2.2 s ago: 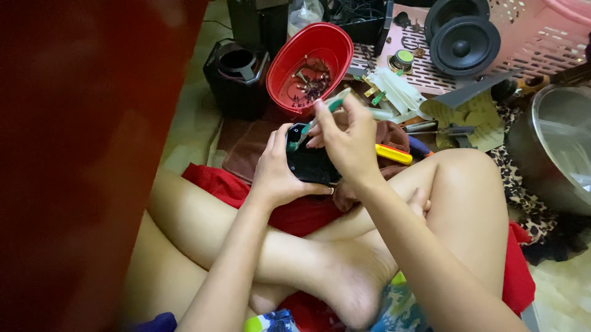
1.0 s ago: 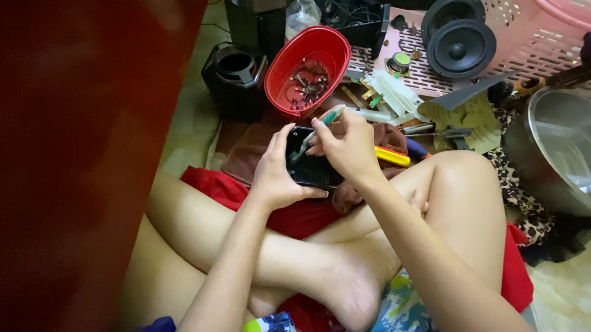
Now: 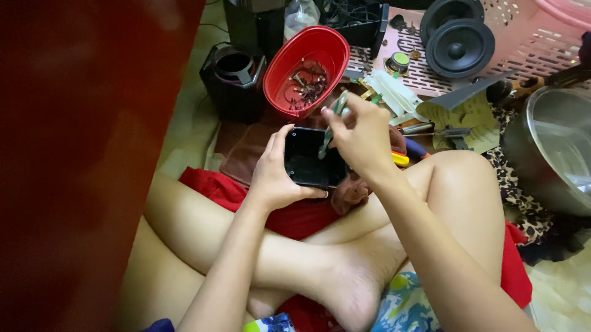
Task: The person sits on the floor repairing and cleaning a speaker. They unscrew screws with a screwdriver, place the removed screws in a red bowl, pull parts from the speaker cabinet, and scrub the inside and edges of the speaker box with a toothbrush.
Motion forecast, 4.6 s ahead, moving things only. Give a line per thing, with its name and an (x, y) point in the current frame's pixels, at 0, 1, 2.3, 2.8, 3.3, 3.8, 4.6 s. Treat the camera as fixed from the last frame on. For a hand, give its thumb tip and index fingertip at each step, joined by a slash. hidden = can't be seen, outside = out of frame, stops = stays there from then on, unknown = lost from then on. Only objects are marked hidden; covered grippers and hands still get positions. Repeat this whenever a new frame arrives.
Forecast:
green and white toothbrush: (332, 124) (330, 129) (339, 136) (343, 141) (343, 153) (355, 141) (333, 149)
right hand: (325, 112)/(327, 114) (323, 114)/(335, 119) (334, 119)/(350, 129) (337, 122)/(351, 135) (339, 141)/(340, 140) (358, 113)/(362, 131) (323, 137)/(335, 145)

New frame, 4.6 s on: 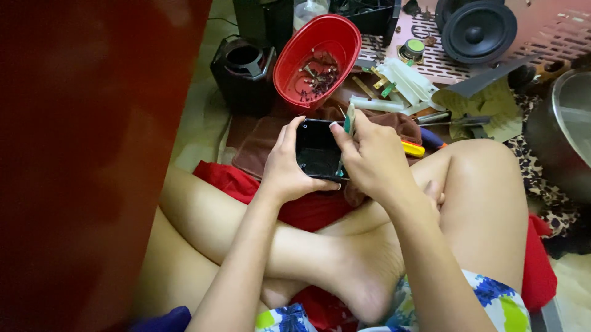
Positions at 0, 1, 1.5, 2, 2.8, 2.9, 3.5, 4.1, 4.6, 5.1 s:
green and white toothbrush: (346, 140) (353, 132) (354, 138) (353, 139) (353, 141) (358, 136) (348, 146) (350, 142) (356, 137) (361, 139)
right hand: (336, 128)/(349, 136) (337, 117)/(349, 114) (341, 130)/(344, 96) (341, 128)/(341, 102) (343, 130)/(342, 109) (351, 122)/(350, 98) (339, 141)/(335, 116) (345, 137)/(338, 112) (350, 129)/(344, 104) (359, 130)/(356, 101)

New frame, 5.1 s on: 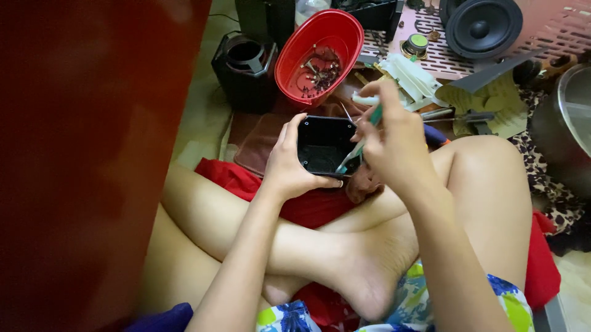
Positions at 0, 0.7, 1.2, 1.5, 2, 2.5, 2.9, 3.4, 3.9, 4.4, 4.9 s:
green and white toothbrush: (363, 136) (356, 141) (359, 137) (355, 142) (352, 141) (357, 136) (355, 140) (354, 136) (353, 137) (349, 141) (356, 135)
right hand: (361, 127)/(358, 98) (351, 134)/(343, 111) (354, 125)/(345, 104) (348, 133)/(341, 112) (343, 131)/(336, 109) (349, 125)/(344, 102) (351, 126)/(345, 102) (351, 123)/(346, 91) (347, 129)/(367, 82) (345, 121)/(351, 126) (351, 106)/(360, 116)

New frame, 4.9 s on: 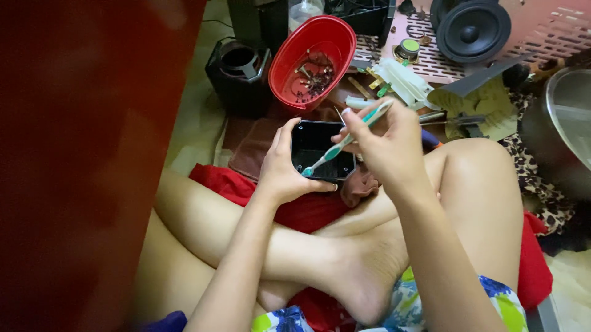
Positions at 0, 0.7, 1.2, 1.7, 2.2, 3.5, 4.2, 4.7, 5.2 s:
green and white toothbrush: (348, 138) (339, 147) (353, 151) (358, 148) (351, 150) (354, 149) (346, 152) (356, 147) (354, 143)
left hand: (330, 188)/(301, 117) (331, 188)/(300, 117) (329, 191)/(302, 118) (332, 194)/(313, 116) stops
right hand: (343, 110)/(351, 119) (326, 134)/(331, 137) (346, 133)/(352, 142) (358, 147)/(352, 142) (354, 150)/(351, 145) (355, 148)/(351, 142) (348, 153)/(343, 147) (357, 141)/(354, 138) (350, 125)/(355, 145)

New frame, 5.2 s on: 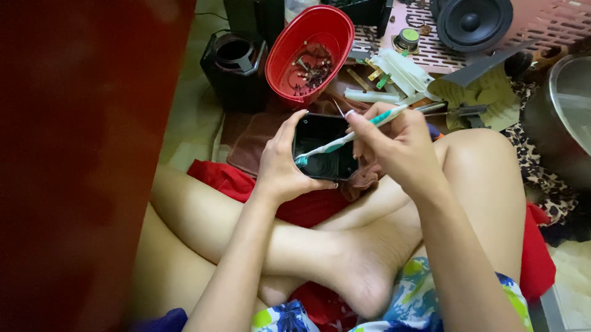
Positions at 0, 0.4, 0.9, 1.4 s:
green and white toothbrush: (352, 136) (344, 141) stops
right hand: (348, 117)/(353, 137) (340, 126)/(345, 144) (336, 130)/(340, 146) (338, 128)/(340, 142)

